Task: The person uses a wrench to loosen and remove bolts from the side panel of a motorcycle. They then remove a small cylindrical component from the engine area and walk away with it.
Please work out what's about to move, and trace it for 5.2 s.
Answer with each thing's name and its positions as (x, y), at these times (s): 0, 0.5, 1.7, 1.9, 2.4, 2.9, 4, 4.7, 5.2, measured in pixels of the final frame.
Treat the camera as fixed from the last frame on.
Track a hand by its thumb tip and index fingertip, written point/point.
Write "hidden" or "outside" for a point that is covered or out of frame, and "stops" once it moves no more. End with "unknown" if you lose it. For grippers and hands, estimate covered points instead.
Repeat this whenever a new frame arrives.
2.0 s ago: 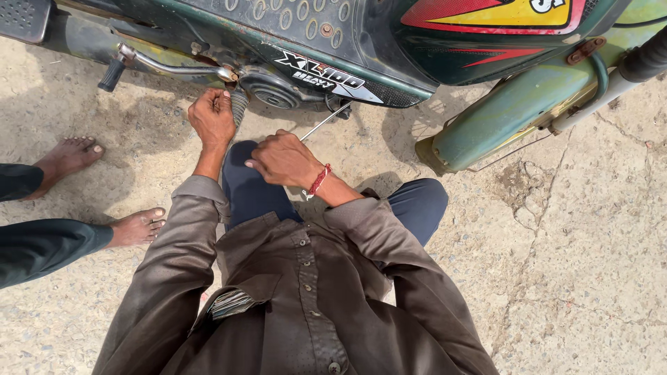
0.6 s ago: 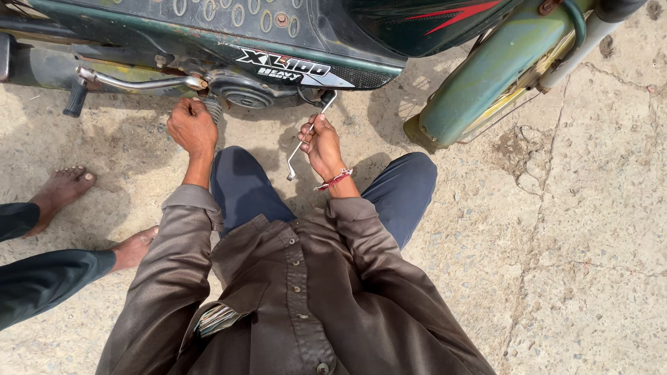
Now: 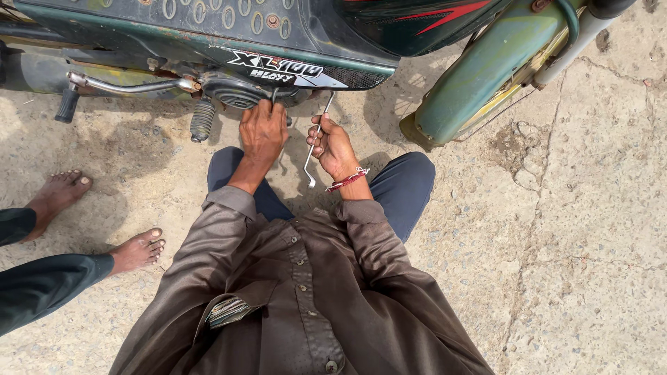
silver offset ring wrench: (317, 138) (290, 127) (307, 123) (306, 127) (289, 126) (309, 126) (292, 126) (296, 129) (299, 126)
left hand: (284, 111)/(280, 107) (269, 117)/(248, 71) (262, 118)/(252, 70) (262, 118)/(252, 71) (264, 120)/(256, 74) (265, 120)/(257, 74) (264, 121)/(254, 75) (269, 115)/(260, 69) (271, 116)/(263, 71)
right hand: (326, 114)/(316, 122) (308, 104)/(298, 109) (306, 104)/(303, 107) (304, 113)/(301, 115) (303, 101)/(300, 107) (308, 110)/(306, 112) (306, 105)/(301, 110) stops

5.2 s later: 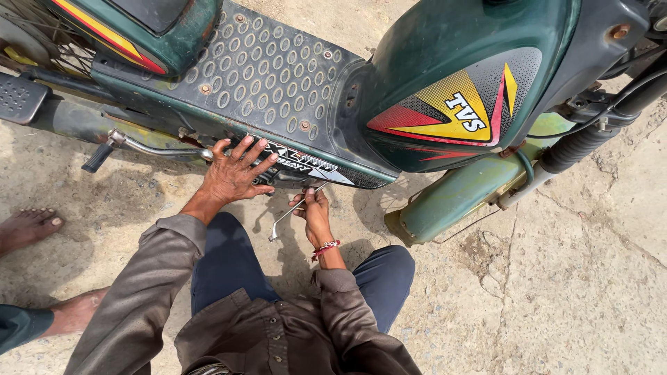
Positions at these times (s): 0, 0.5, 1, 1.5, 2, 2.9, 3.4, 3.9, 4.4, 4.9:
silver offset ring wrench: (295, 206) (298, 212) (297, 207) (304, 209) (321, 208) (291, 206) (291, 206) (305, 213) (311, 207) (296, 205)
right hand: (309, 186)/(303, 190) (315, 189)/(309, 194) (310, 188)/(306, 192) (313, 187)/(308, 192) (320, 186)/(319, 193) (314, 184)/(309, 188) (309, 185)/(306, 190) (314, 192)/(310, 198) (313, 186)/(314, 193) (315, 186)/(313, 188)

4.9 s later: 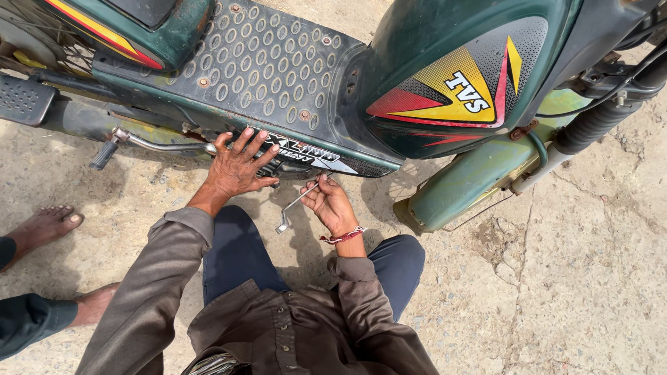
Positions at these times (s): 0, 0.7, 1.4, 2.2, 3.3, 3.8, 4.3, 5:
silver offset ring wrench: (303, 196) (301, 196) (298, 193) (298, 197) (313, 205) (331, 199) (315, 198) (309, 199)

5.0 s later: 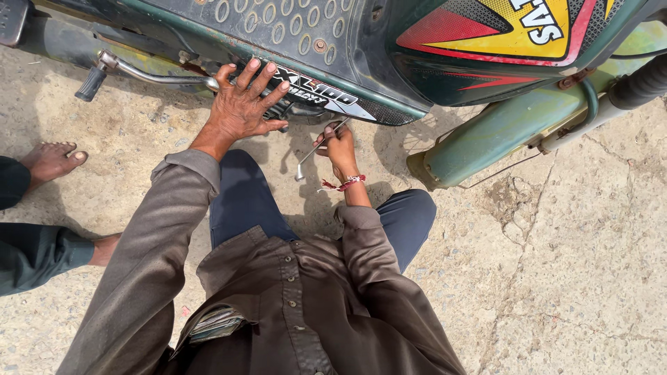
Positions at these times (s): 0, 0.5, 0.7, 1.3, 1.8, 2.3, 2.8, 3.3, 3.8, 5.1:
silver offset ring wrench: (319, 147) (311, 144) (310, 144) (312, 139) (325, 154) (346, 149) (312, 137) (324, 134) (321, 148) (342, 154)
right hand: (329, 123)/(327, 125) (332, 120)/(327, 125) (326, 123)/(323, 125) (335, 118)/(331, 118) (334, 137)/(331, 137) (344, 130)/(347, 130) (328, 111)/(325, 116) (330, 114)/(328, 117) (332, 123)/(330, 129) (341, 138)/(341, 139)

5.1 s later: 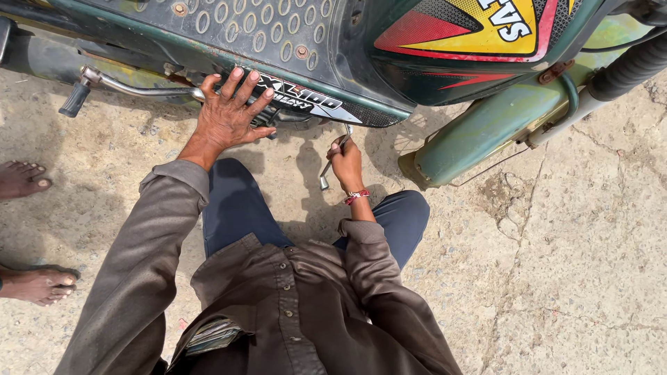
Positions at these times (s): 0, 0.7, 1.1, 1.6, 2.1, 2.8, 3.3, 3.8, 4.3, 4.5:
silver offset ring wrench: (333, 157) (333, 156) (297, 188) stops
left hand: (272, 134)/(272, 91) (273, 134)/(273, 91) (274, 134)/(274, 91) (276, 134)/(278, 91) (280, 132)/(281, 90) (282, 131)/(283, 87) (285, 130)/(285, 85) (286, 127)/(288, 82) stops
right hand: (332, 141)/(332, 143) (330, 146)/(331, 148) (326, 134)/(325, 137) (349, 108)/(344, 114) (347, 111)/(344, 112) (353, 107)/(348, 107) (356, 103)/(349, 101) stops

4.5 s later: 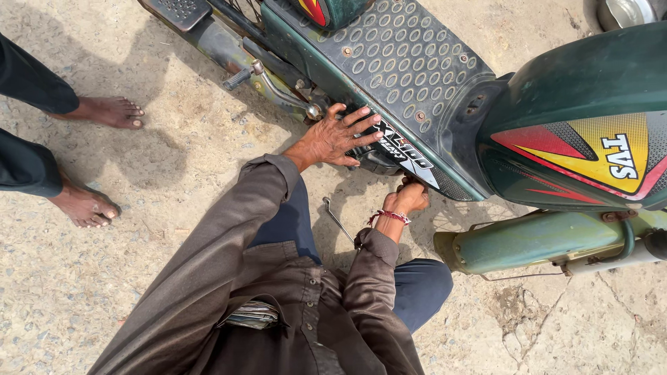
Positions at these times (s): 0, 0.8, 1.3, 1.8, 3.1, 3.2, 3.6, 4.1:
left hand: (359, 169)/(384, 135) (346, 171)/(367, 138) (347, 170)/(368, 138) (348, 170)/(370, 139) (337, 170)/(360, 137) stops
right hand: (422, 174)/(419, 172) (411, 180)/(408, 177) (411, 183)/(412, 176) (410, 183)/(411, 177) (404, 183)/(404, 182) (404, 185)/(403, 185) stops

